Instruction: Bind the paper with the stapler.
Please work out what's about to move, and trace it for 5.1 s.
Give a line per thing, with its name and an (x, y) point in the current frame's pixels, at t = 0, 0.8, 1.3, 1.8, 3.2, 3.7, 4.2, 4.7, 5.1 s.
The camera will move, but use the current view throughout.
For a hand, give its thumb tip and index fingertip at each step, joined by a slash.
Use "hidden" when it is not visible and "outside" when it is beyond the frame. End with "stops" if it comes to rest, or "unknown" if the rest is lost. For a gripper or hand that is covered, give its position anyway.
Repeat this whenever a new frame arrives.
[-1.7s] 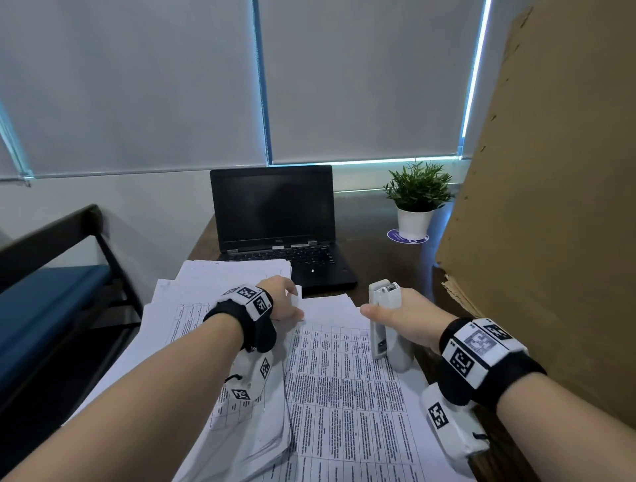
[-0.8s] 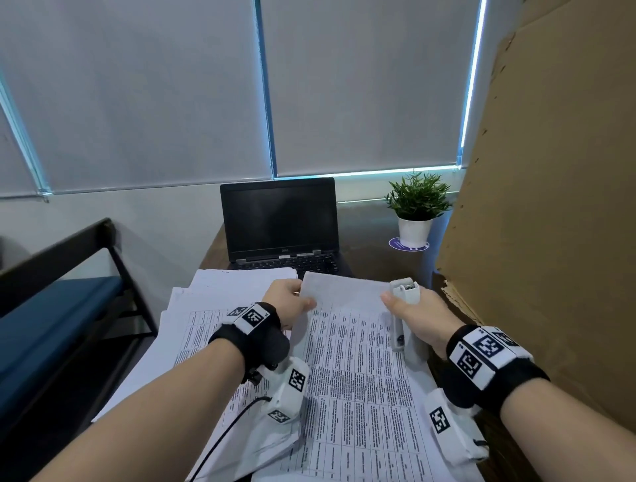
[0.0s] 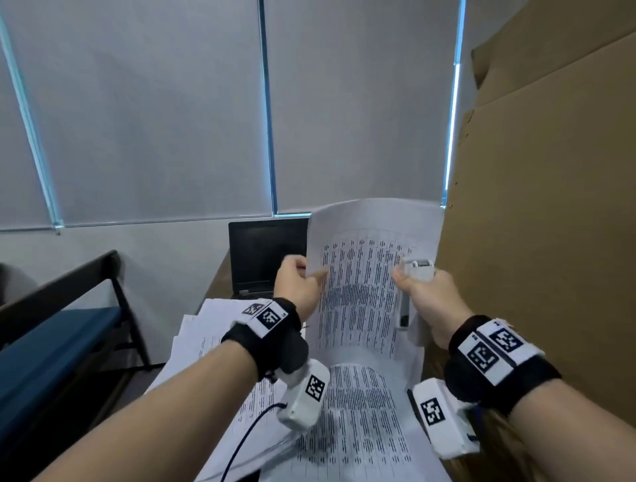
white stapler: (414, 293) (389, 168) (411, 244) (410, 290) (437, 189) (389, 165) (369, 172) (396, 194) (368, 322)
set of printed sheets: (365, 288) (362, 299) (332, 277) (363, 302) (365, 302) (360, 306) (373, 309) (318, 306) (241, 376)
left hand: (325, 266)/(312, 261) (321, 264)/(324, 256) (288, 250)/(291, 245) (331, 268)/(314, 255) (313, 275)/(321, 260) (315, 280)/(325, 257) (330, 282)/(335, 264) (266, 260)/(260, 253) (211, 325)/(203, 311)
right hand: (389, 268)/(395, 277) (363, 139)/(368, 153) (382, 214)/(399, 211) (380, 271)/(386, 272) (395, 170)/(409, 171) (359, 130)/(374, 137) (335, 135)/(345, 149) (379, 150)/(389, 161) (344, 297)/(350, 303)

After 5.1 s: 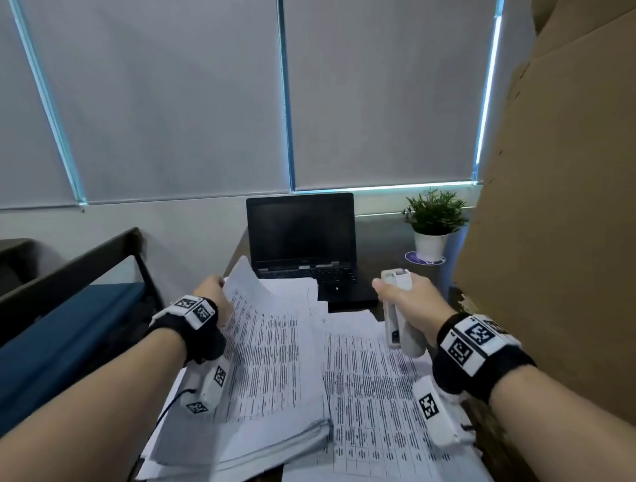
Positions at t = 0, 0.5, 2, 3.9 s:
white stapler: (399, 308) (401, 329) (416, 331) (437, 330)
set of printed sheets: (263, 363) (278, 366) stops
set of printed sheets: (376, 398) (376, 398) (376, 398) (407, 400)
left hand: (231, 306)/(222, 291) (325, 324)/(312, 300) (372, 347)/(351, 334) (356, 328)/(348, 327)
right hand: (373, 280)/(379, 287) (377, 318)/(383, 316) (391, 323)/(399, 322) (417, 323)/(420, 315)

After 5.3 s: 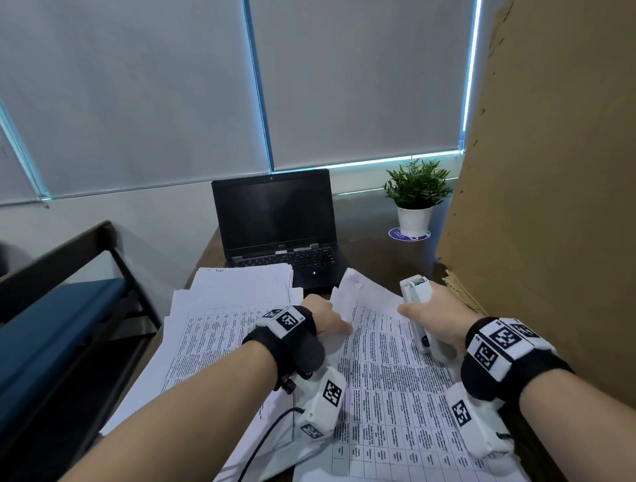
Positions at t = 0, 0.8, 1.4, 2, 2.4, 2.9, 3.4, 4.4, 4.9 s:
white stapler: (421, 313) (441, 234) (453, 244) (388, 48) (367, 30) (399, 77) (380, 254) (403, 310) (405, 310)
set of printed sheets: (393, 378) (372, 226) (382, 261) (380, 262) (405, 277) (348, 284) (233, 357) (234, 379) (234, 379)
set of printed sheets: hidden (391, 453) (391, 453) (391, 453) (391, 453) (391, 453) (391, 453) (391, 453) (382, 378)
left hand: (354, 324)/(340, 321) (318, 192)/(304, 182) (328, 229)/(327, 219) (337, 232)/(343, 219) (358, 234)/(364, 220) (283, 234)/(284, 232) (189, 320)/(171, 308) (333, 321)/(321, 330) (338, 316)/(326, 314)
right hand: (399, 304)/(404, 296) (406, 219)/(412, 212) (419, 233)/(436, 228) outside/(366, 8) outside outside/(381, 21) (352, 226)/(368, 236) (378, 295)/(387, 291) (381, 297)/(391, 293)

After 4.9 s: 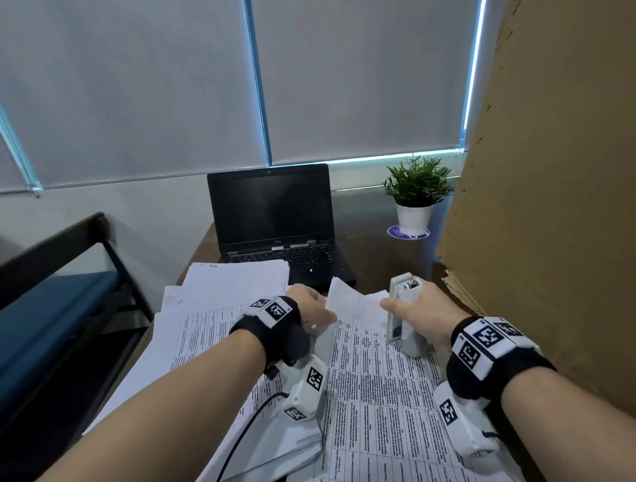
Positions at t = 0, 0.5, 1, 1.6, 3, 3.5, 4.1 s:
white stapler: (404, 312) (430, 286) (448, 234) (486, 195) outside (377, 241) (399, 315)
set of printed sheets: (383, 388) (379, 360) (370, 253) (404, 269) (362, 276) (209, 359) (223, 397)
left hand: (334, 317)/(323, 314) (332, 290)/(335, 289) (310, 198)/(309, 186) (319, 243)/(327, 232) (295, 233)/(297, 226) (173, 298)/(165, 297) (297, 324)/(290, 325)
right hand: (380, 298)/(390, 294) (406, 275)/(414, 273) (408, 208)/(416, 199) (439, 171)/(469, 182) outside (354, 193)/(369, 210) (372, 289)/(383, 292)

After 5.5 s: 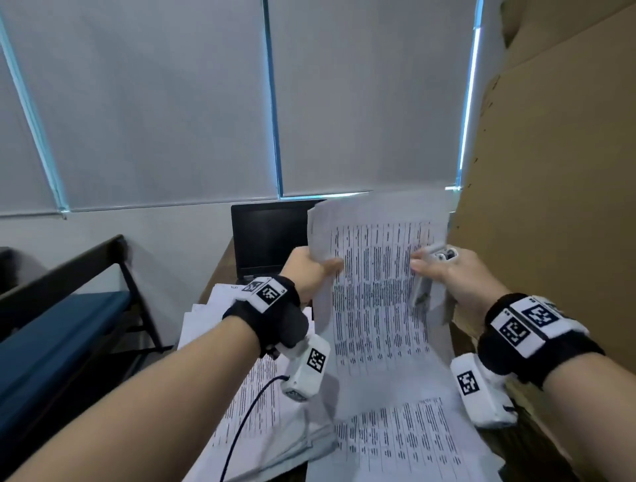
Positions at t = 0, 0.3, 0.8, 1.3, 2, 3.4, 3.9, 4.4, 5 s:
white stapler: (431, 278) (436, 269) (446, 262) (460, 150) (390, 140) (403, 327) (401, 326) (405, 323) (437, 264)
set of printed sheets: (380, 293) (385, 283) (393, 280) (395, 286) (407, 317) (248, 385) stops
set of printed sheets: (397, 437) (397, 437) (397, 437) (397, 437) (397, 437) (397, 437) (386, 364) (385, 358) (386, 276)
left hand: (339, 262)/(340, 266) (364, 239)/(334, 229) (350, 236)/(322, 228) (348, 252)/(345, 239) (374, 258)/(368, 246) (308, 324)/(303, 320) (344, 339)/(328, 339) (346, 328)/(343, 326) (337, 241)/(327, 230)
right hand: (407, 261)/(409, 260) (409, 251)/(409, 251) (419, 240)/(421, 238) (443, 106)/(461, 112) (355, 84)/(370, 101) (382, 304)/(391, 308) (379, 306)/(387, 306) (382, 310)/(390, 314) (409, 248)/(409, 248)

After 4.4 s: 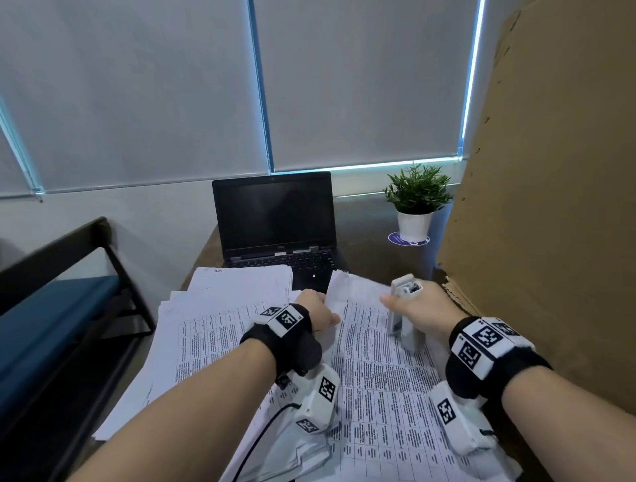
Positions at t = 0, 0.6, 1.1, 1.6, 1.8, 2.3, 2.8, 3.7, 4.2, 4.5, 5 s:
white stapler: (404, 308) (446, 242) (473, 71) (380, 61) (372, 63) (396, 157) (389, 304) (399, 317) (403, 320) (436, 287) (437, 246)
set of printed sheets: (383, 378) hidden (392, 294) hidden hidden (262, 285) (221, 374) (243, 370) stops
set of printed sheets: hidden outside outside outside outside outside outside outside (386, 362) (393, 332) hidden
left hand: (339, 315)/(336, 312) (324, 217)/(313, 204) (323, 232)/(332, 213) (344, 234)/(348, 218) (340, 239)/(347, 224) (220, 241)/(220, 244) (170, 324)/(153, 315) (348, 326)/(318, 314) (340, 306)/(338, 299) (330, 253)/(336, 249) (318, 198)/(343, 198)
right hand: (379, 295)/(388, 299) (411, 222)/(411, 223) outside/(457, 22) outside/(348, 31) outside/(338, 22) (370, 94)/(387, 125) (360, 275)/(373, 287) (372, 298)/(381, 302) (377, 299)/(383, 307) (414, 261)/(427, 269) (402, 247)/(402, 232)

